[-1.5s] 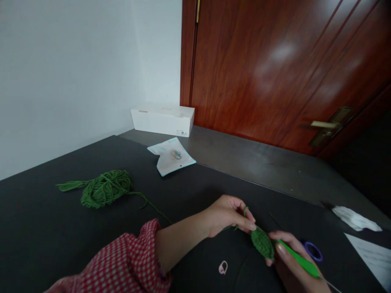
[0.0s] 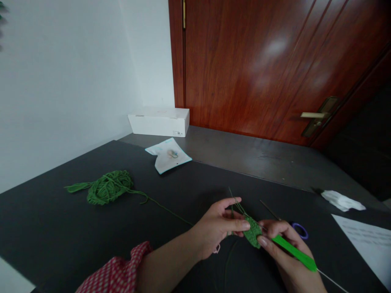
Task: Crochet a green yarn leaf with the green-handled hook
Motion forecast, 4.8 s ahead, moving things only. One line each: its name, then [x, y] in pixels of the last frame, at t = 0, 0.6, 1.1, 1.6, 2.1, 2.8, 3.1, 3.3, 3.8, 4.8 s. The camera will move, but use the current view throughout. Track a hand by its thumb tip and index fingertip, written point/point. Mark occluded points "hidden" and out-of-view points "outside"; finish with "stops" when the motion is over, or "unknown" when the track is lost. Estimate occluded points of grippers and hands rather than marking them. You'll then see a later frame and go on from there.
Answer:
left hand: [253, 230]/[243, 201] [257, 241]/[247, 208] [257, 241]/[243, 203] [244, 239]/[244, 207] [246, 238]/[243, 204] [256, 239]/[241, 199] [254, 239]/[243, 201] [254, 239]/[242, 200] [253, 239]/[245, 204] [259, 243]/[250, 210]

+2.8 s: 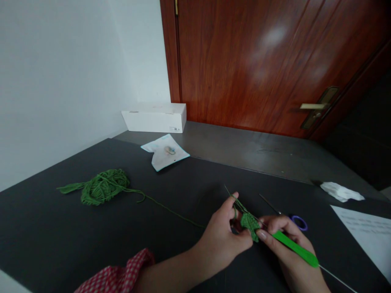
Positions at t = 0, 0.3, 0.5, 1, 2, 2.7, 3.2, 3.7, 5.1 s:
green crocheted leaf: [250, 225] [249, 225] [248, 223] [249, 226] [249, 228] [250, 229] [250, 229] [266, 229] [275, 237]
green-handled crochet hook: [296, 248] [295, 249] [295, 250] [296, 248] [294, 248] [296, 246] [295, 246] [309, 240] [322, 238]
left hand: [256, 235]/[240, 195] [254, 235]/[242, 197] [254, 234]/[241, 195] [253, 234]/[244, 200] [259, 239]/[249, 205] [256, 245]/[254, 211] [256, 239]/[249, 206] [231, 211]/[242, 201] [235, 226]/[247, 197]
right hand: [259, 232]/[270, 236] [258, 233]/[269, 237] [257, 233]/[267, 237] [259, 233]/[270, 236] [258, 234]/[270, 237] [261, 233]/[272, 235] [261, 233]/[271, 235] [276, 230]/[286, 233] [284, 239]/[291, 233]

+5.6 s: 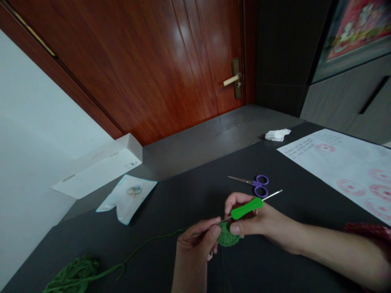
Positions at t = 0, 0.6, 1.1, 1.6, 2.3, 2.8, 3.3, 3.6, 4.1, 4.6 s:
green crocheted leaf: [227, 234] [219, 226] [221, 227] [223, 227] [223, 226] [224, 228] [225, 230] stops
green-handled crochet hook: [247, 208] [232, 199] [236, 202] [234, 203] [237, 204] [237, 205] [237, 208] [239, 207] [237, 207] [230, 206]
left hand: [220, 228]/[218, 222] [214, 225]/[209, 218] [214, 224]/[210, 219] [217, 229]/[212, 222] [214, 226]/[210, 220] [214, 228]/[210, 222] [219, 231]/[214, 225] [217, 232]/[213, 225] [213, 232]/[209, 225] [216, 233]/[211, 228]
right hand: [230, 231]/[228, 218] [228, 234]/[229, 234] [229, 233]/[231, 235] [228, 236]/[227, 234] [228, 238]/[227, 231] [230, 237]/[227, 232] [231, 223]/[228, 229] [232, 227]/[231, 232] [231, 238]/[228, 238] [229, 237]/[238, 240]

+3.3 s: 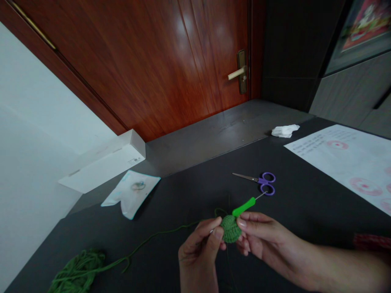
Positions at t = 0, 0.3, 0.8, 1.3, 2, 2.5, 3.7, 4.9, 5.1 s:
green-handled crochet hook: [244, 207] [245, 206] [243, 205] [236, 204] [237, 206] [239, 206] [238, 205] [240, 206] [240, 207]
right hand: [237, 222]/[234, 228] [239, 226]/[237, 231] [238, 238]/[235, 237] [235, 236]/[244, 239] [237, 235]/[234, 238] [237, 227]/[244, 238] [236, 232]/[241, 238] [236, 237]/[241, 240] [238, 238]/[242, 239]

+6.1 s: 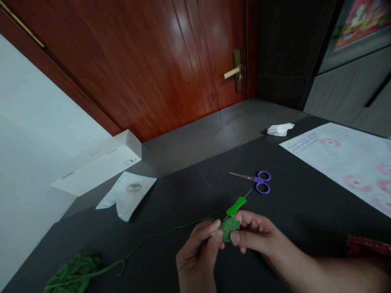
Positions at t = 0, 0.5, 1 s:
right hand: [229, 235]/[231, 239] [234, 229]/[234, 237] [232, 224]/[238, 237]

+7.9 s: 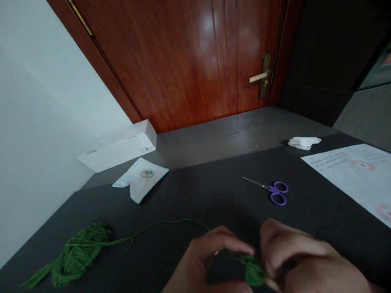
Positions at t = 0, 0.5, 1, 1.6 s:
green crocheted leaf: [254, 273] [252, 265] [250, 264] [263, 279]
green-handled crochet hook: hidden [294, 236] [289, 237] [273, 231]
left hand: outside/[258, 257] [245, 256]/[240, 255] [239, 244]/[242, 255] [209, 222]/[208, 209]

